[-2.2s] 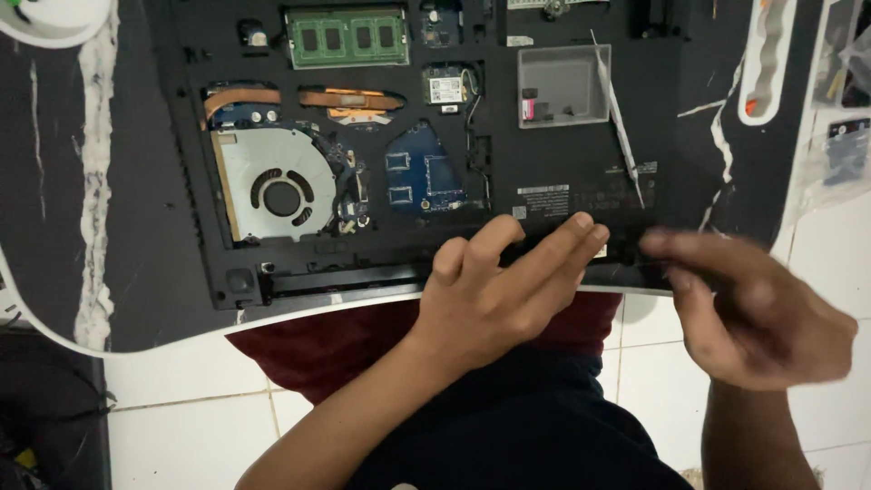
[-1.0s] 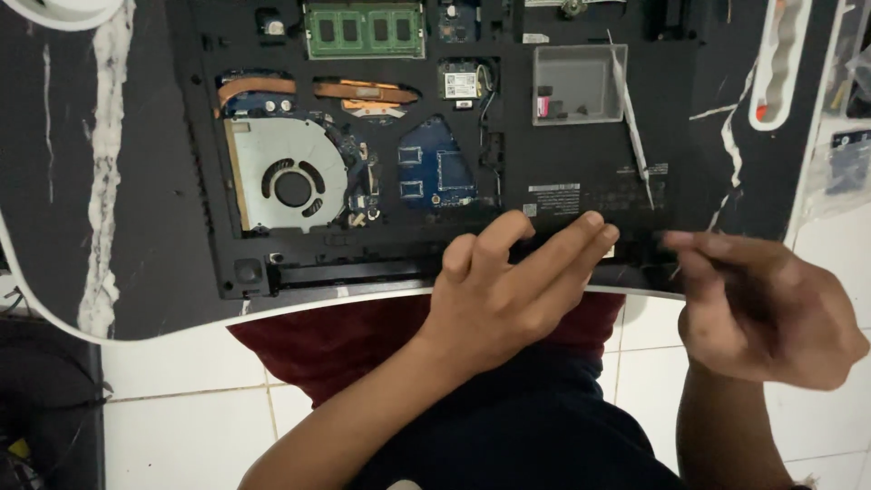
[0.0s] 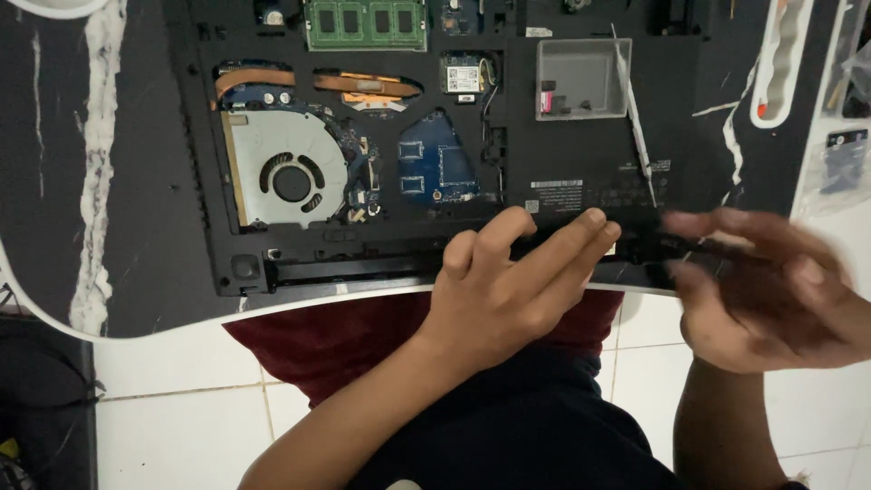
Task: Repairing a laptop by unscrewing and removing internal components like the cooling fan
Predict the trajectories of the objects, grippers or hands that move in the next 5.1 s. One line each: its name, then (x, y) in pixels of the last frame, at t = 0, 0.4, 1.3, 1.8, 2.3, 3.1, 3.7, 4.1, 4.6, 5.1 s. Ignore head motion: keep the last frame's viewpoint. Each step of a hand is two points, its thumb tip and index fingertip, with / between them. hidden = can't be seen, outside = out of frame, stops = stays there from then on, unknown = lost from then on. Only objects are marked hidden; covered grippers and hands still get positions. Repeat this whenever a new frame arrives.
dark precision screwdriver: (728, 250) (736, 254) (740, 248) (739, 248) (733, 242) (722, 243) (725, 258) (755, 251) (744, 221) (794, 225)
left hand: (593, 244)/(611, 229) (595, 245)/(614, 225) (627, 214)/(611, 247) (626, 217)/(614, 261) (629, 218)/(615, 266) (629, 245)/(617, 287) (654, 236)/(615, 265) (616, 227)/(589, 261) (606, 223)/(584, 240) (613, 247)/(590, 219)
right hand: (719, 270)/(743, 238) (702, 247)/(818, 264) (713, 242)/(805, 255) (688, 239)/(816, 257) (694, 238)/(802, 250) (684, 230)/(744, 226) (697, 252)/(707, 237) (735, 241)/(834, 235) (729, 238)/(720, 240) (664, 174)/(672, 166)

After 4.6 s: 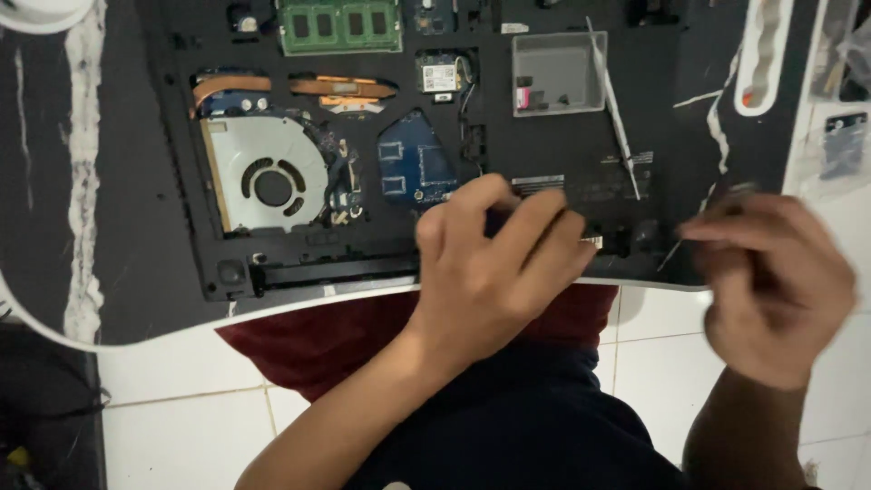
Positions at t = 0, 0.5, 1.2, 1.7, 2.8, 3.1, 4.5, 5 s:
dark precision screwdriver: (728, 211) (776, 214) (865, 219) (792, 240) (774, 230) (765, 235) (738, 256) (724, 253)
left hand: (584, 217)/(563, 235) (593, 241)/(569, 214) (585, 254)/(573, 223) (632, 292)/(631, 262) (630, 335)/(633, 236) (629, 336)/(636, 240) (614, 368)/(634, 238) (615, 368)/(632, 240)
right hand: (714, 229)/(704, 231) (645, 166)/(653, 158) (833, 222)/outside (775, 224)/outside (758, 220)/(853, 247) (749, 224)/(841, 260) (693, 241)/(811, 271) (726, 252)/(722, 214)

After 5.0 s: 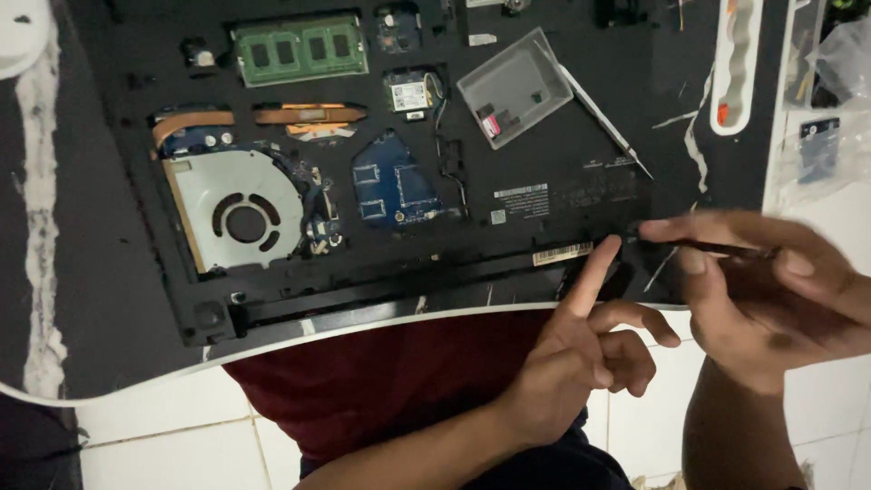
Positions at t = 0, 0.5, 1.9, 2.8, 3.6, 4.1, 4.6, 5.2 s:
dark precision screwdriver: (710, 248) (710, 236) (712, 220) (716, 217) (703, 224) (716, 217) stops
right hand: (712, 247)/(704, 209) (684, 236)/(761, 238) (677, 216)/(786, 216) (668, 206)/(786, 212) (672, 208)/(794, 221) (687, 209)/(797, 214) (685, 208)/(800, 220) (689, 209)/(800, 212)

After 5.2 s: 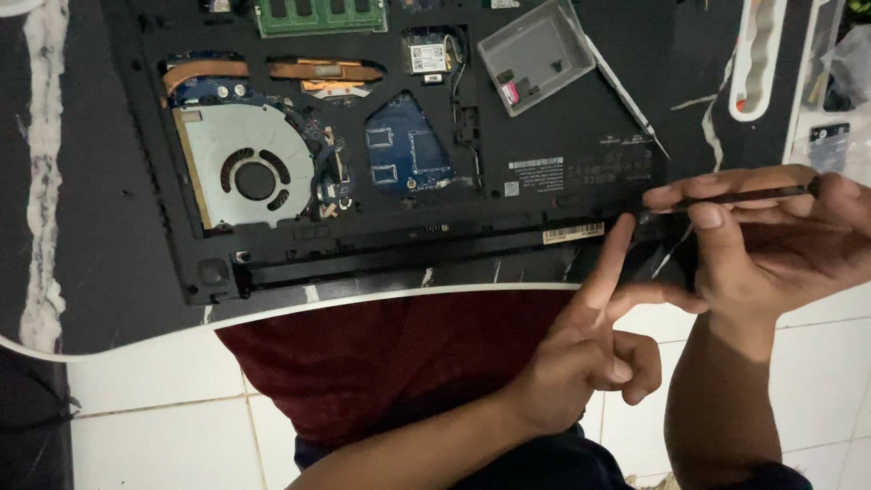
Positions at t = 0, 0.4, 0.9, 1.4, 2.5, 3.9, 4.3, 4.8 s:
dark precision screwdriver: (735, 197) (737, 195) (754, 202) (781, 211) (726, 222) (737, 199) (745, 189) (734, 186)
left hand: (626, 370)/(628, 218) (619, 371)/(630, 218) (608, 368)/(620, 224) (614, 367)/(627, 219) stops
right hand: (708, 191)/(828, 188) (714, 192)/(837, 176) (728, 192)/(817, 192) (758, 199)/(772, 219) (680, 218)/(819, 226) (698, 179)/(770, 195) (700, 168)/(771, 185) (693, 181)/(822, 160)

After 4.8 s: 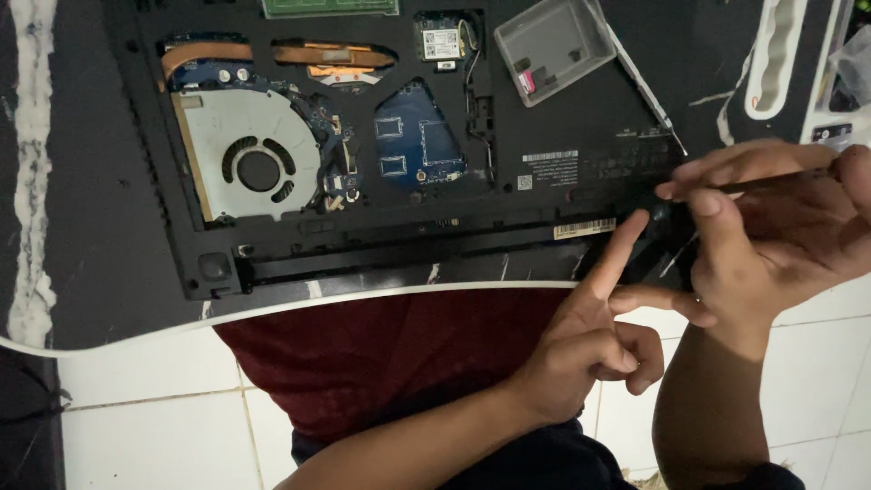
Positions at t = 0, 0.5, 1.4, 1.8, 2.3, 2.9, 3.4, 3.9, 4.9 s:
dark precision screwdriver: (755, 184) (763, 175) (708, 148) (695, 154) (720, 150) (799, 223) (692, 224) (680, 83) hidden
tiny black screw: hidden hidden hidden hidden hidden (694, 314) (596, 372) hidden hidden
left hand: (626, 365)/(643, 213) (628, 363)/(645, 212) (617, 363)/(642, 213) (614, 365)/(639, 212) (623, 365)/(647, 218) (576, 423)/(658, 330) (486, 414)/(550, 386) (424, 294)/(469, 236) (169, 170)/(176, 152)
right hand: (710, 178)/(855, 159) (738, 167)/(757, 180) (661, 206)/(642, 195) (652, 211)/(643, 199) (665, 220)/(655, 210) (697, 343)/(721, 313) (599, 399)/(622, 366) (601, 247)/(612, 224) (637, 165)/(652, 123)

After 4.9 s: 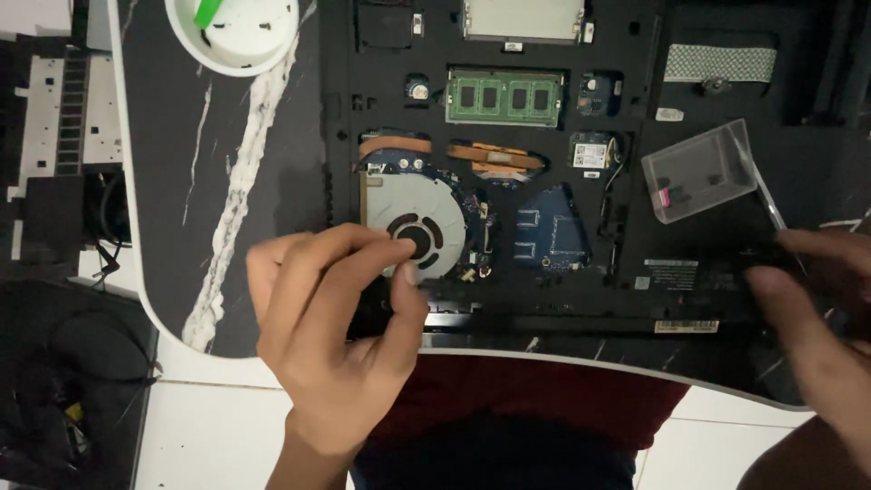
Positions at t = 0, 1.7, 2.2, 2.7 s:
small clear plastic box: (700, 171) (700, 171) (718, 127) (676, 11)
left hand: (401, 260)/(410, 247) (381, 369)/(396, 344) (280, 319)/(282, 302) (261, 226)/(262, 211)
right hand: (764, 276)/(786, 238) (735, 218)/(802, 112) (679, 159)/(669, 131) (693, 91)/outside

